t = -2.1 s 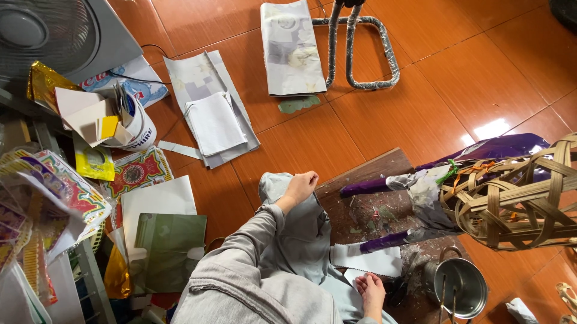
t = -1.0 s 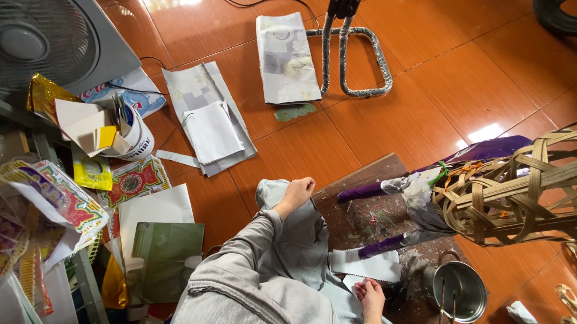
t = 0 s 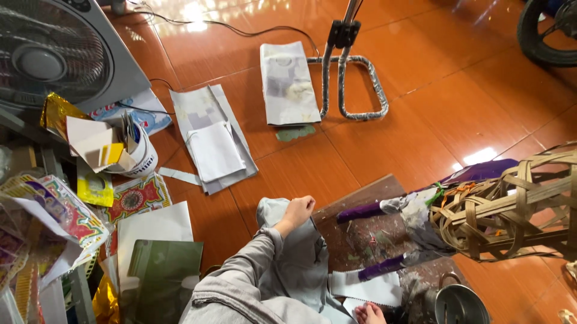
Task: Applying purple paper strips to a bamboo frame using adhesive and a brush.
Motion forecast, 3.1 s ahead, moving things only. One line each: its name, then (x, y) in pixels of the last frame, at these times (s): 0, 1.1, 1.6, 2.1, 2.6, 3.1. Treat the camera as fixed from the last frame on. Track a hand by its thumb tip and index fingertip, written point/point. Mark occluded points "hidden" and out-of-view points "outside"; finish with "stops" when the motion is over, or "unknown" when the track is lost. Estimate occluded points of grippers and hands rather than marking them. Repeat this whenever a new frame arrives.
woven bamboo animal frame with purple paper legs: (478, 211) (478, 211) (478, 211) (467, 199) (484, 178) (523, 216)
left hand: (315, 201)/(314, 201) (323, 296)/(328, 299) (339, 251)/(344, 250) (373, 222)/(382, 197) (379, 207)/(381, 199) (383, 221)/(389, 208)
right hand: (368, 300)/(368, 298) (372, 287)/(370, 285) (383, 274)/(382, 274) (396, 267)/(414, 256) (406, 247)/(416, 242) (414, 258)/(427, 252)

